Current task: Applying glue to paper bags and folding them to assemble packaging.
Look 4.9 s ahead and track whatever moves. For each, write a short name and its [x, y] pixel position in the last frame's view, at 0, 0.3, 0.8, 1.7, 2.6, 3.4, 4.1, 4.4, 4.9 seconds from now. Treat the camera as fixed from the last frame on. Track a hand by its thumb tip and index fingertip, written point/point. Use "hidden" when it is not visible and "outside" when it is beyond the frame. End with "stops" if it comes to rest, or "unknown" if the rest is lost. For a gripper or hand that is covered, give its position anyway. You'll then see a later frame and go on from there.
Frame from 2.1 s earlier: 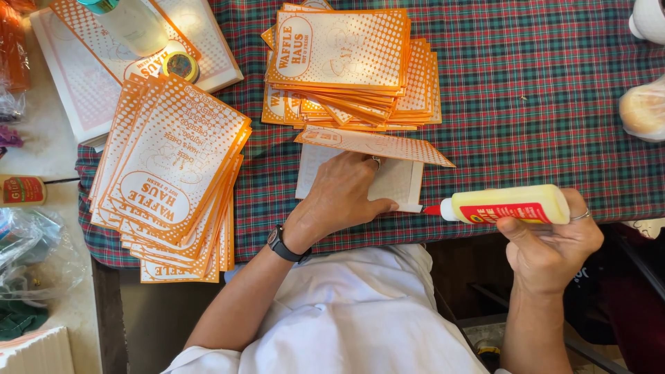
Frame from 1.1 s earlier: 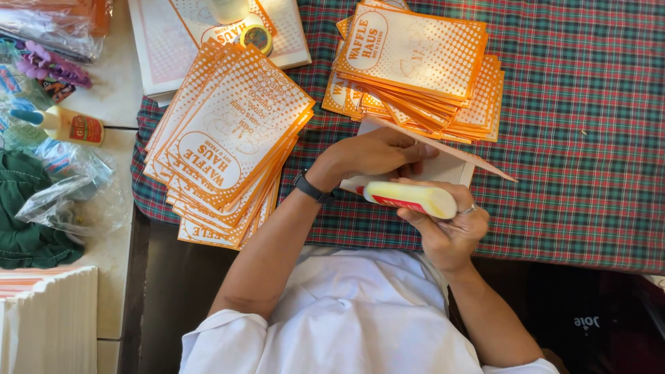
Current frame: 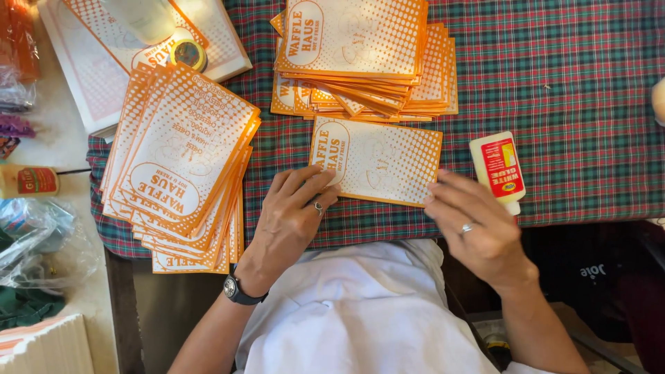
white glue bottle with red nozzle: [499, 169] [499, 169] [499, 169] [499, 169] [499, 169] [547, 167] [514, 162] [522, 156] [524, 155]
orange and white Waffle Haus paper bag: [376, 162] [378, 159] [378, 161] [372, 164] [350, 38] stops
orange and white Waffle Haus paper bag: [188, 149] [188, 149] [188, 149] [188, 149] [188, 149] [372, 170] [376, 163] stops
left hand: [334, 192]/[340, 187] [328, 188]/[342, 185] [348, 194]/[340, 190] [300, 142]/[303, 116] [157, 142]/[133, 120] [379, 201]/[382, 183] [404, 195]/[413, 177] [403, 197]/[414, 189] [401, 182]/[412, 161]
right hand: [433, 200]/[426, 205] [424, 200]/[415, 204] [421, 195]/[425, 166] [425, 195]/[423, 136] [445, 191]/[444, 180] [544, 178]/[563, 152] [507, 168]/[533, 148] [525, 145]/[549, 125] [431, 198]/[430, 191]

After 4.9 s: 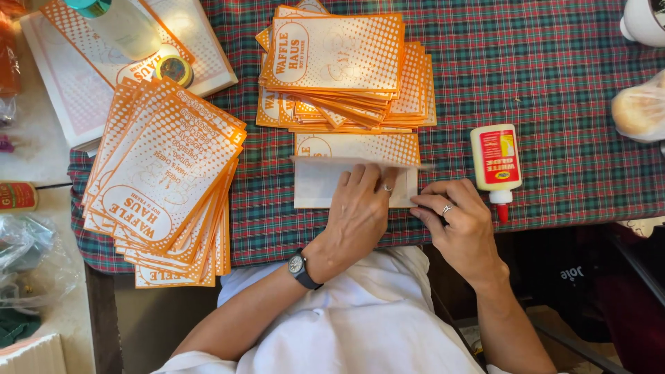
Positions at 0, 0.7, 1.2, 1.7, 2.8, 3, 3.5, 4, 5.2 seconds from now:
white glue bottle with red nozzle: [497, 163] [497, 163] [497, 163] [501, 165] [467, 172] [465, 201] [475, 204] [410, 205] [491, 166]
orange and white Waffle Haus paper bag: [356, 170] [359, 170] [358, 174] [353, 169] [352, 171] [351, 171] [354, 166] [353, 157] [352, 174]
left hand: [384, 191]/[393, 171] [406, 215]/[395, 183] [418, 221]/[399, 171] [397, 198]/[380, 155] [384, 238]/[383, 139] [384, 233]/[382, 140] [385, 209]/[385, 141] [375, 154]/[372, 171] [372, 243]/[372, 239]
right hand: [413, 205]/[412, 199] [413, 210]/[417, 194] [420, 220]/[435, 190] [492, 175]/[508, 153] [450, 183]/[476, 166] [449, 215]/[476, 194] [458, 213]/[482, 195] [399, 217]/[422, 202] [492, 159]/[513, 134]

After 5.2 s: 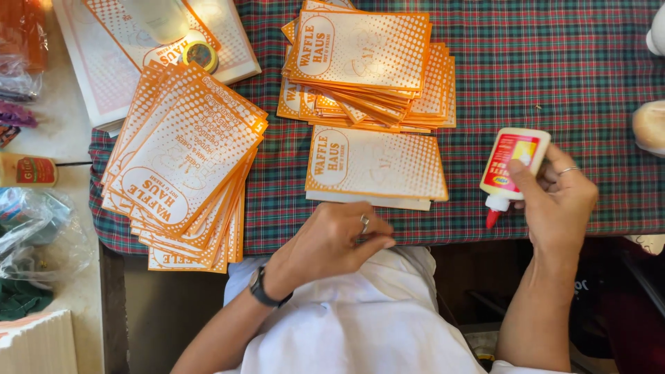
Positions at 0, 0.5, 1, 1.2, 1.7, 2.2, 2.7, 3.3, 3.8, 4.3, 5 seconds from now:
white glue bottle with red nozzle: [513, 168] [505, 167] [505, 167] [505, 167] [505, 167] [505, 167] [505, 167] [505, 167] [505, 167] [505, 167] [550, 168]
orange and white Waffle Haus paper bag: [375, 166] [377, 167] [375, 164] [375, 165] [373, 166] [367, 167] [371, 166] [370, 167] [370, 118] [360, 73] [360, 73]
orange and white Waffle Haus paper bag: [189, 153] [189, 153] [189, 153] [189, 153] [189, 153] [189, 153] [189, 153] [189, 153] [214, 157] [376, 169] [377, 167]
left hand: [391, 237]/[391, 232] [336, 194]/[345, 192] [336, 193]/[342, 191] [337, 195]/[343, 192] [338, 208]/[339, 194] [417, 167]/[419, 147] [326, 145]/[322, 122] [396, 245]/[386, 169] [159, 165]/[137, 131] [363, 203]/[366, 179] [374, 201]/[371, 187]
right hand: [514, 161]/[537, 138] [422, 202]/[413, 205] [422, 202]/[416, 205] [422, 200]/[417, 206] [422, 202]/[425, 152] [422, 209]/[426, 140] [421, 207]/[426, 140] [423, 121]/[429, 102] [413, 150]/[401, 143] [501, 170]/[538, 142] [544, 175]/[571, 151]

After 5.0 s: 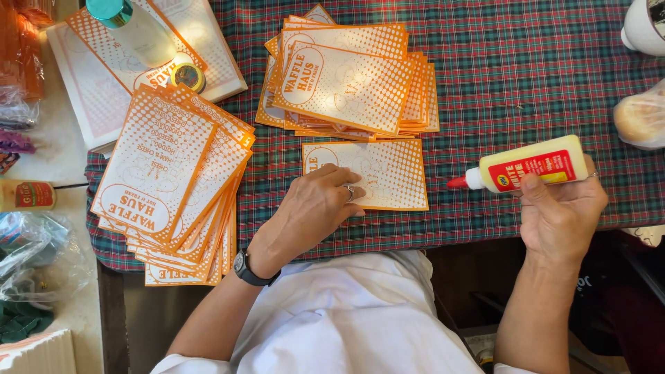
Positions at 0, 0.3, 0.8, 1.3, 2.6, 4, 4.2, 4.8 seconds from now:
white glue bottle with red nozzle: [528, 169] [514, 168] [492, 171] [485, 160] [481, 197] [484, 178] [478, 176] [478, 176]
left hand: [363, 210]/[360, 195] [355, 208]/[359, 193] [340, 168]/[350, 154] [378, 190]/[446, 182] [396, 199]/[389, 169] [346, 229]/[353, 228] [330, 210]/[332, 203] [330, 196]/[333, 191]
right hand: [528, 175]/[552, 151] [515, 175]/[543, 152] [484, 178]/[515, 162] [473, 161]/[504, 157] [475, 203]/[501, 189] [494, 165]/[521, 145] [461, 180]/[465, 179] [410, 204]/[403, 201]

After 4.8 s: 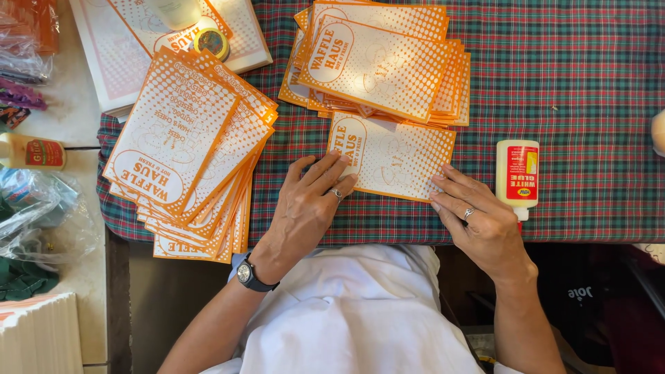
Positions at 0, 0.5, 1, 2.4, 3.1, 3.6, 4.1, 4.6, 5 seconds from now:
orange and white Waffle Haus paper bag: [391, 157] [392, 159] [387, 158] [372, 77] [374, 38] stops
orange and white Waffle Haus paper bag: [171, 131] [171, 131] [171, 131] [362, 221] [381, 179] [379, 177] [384, 179] [380, 169] [382, 164]
left hand: [350, 185]/[355, 179] [356, 194]/[360, 185] [412, 175]/[407, 159] [359, 246]/[385, 211] [346, 201]/[350, 172] [380, 213]/[383, 185] [381, 210]/[376, 191] [429, 260]/[427, 228] [411, 181]/[431, 164]
right hand: [433, 199]/[427, 197] [431, 195]/[429, 189] [429, 201]/[441, 137] [413, 120]/[397, 99] [465, 207]/[457, 184] [457, 197]/[449, 172] [471, 192]/[463, 175] [452, 192]/[427, 167] [438, 209]/[440, 191]

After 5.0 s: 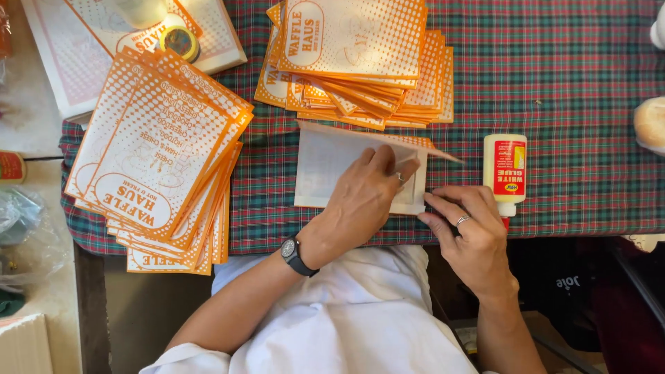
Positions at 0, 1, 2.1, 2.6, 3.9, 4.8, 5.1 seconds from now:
white glue bottle with red nozzle: [505, 171] [505, 171] [522, 170] [484, 152] [497, 223] [372, 213] [345, 205]
orange and white Waffle Haus paper bag: [363, 168] [367, 148] [363, 147] [363, 152] [360, 147] [366, 141] [364, 140]
left hand: [394, 184]/[413, 166] [408, 233]/[419, 156] [412, 199]/[420, 143] [397, 234]/[404, 146] [399, 219]/[401, 148] [388, 132]/[386, 170] [380, 120]/[393, 160]
right hand: [422, 212]/[423, 194] [421, 221]/[430, 209] [509, 181]/[544, 158] [471, 160]/[506, 148] [486, 231]/[517, 220] [354, 224]/[379, 204] [342, 221]/[367, 197]

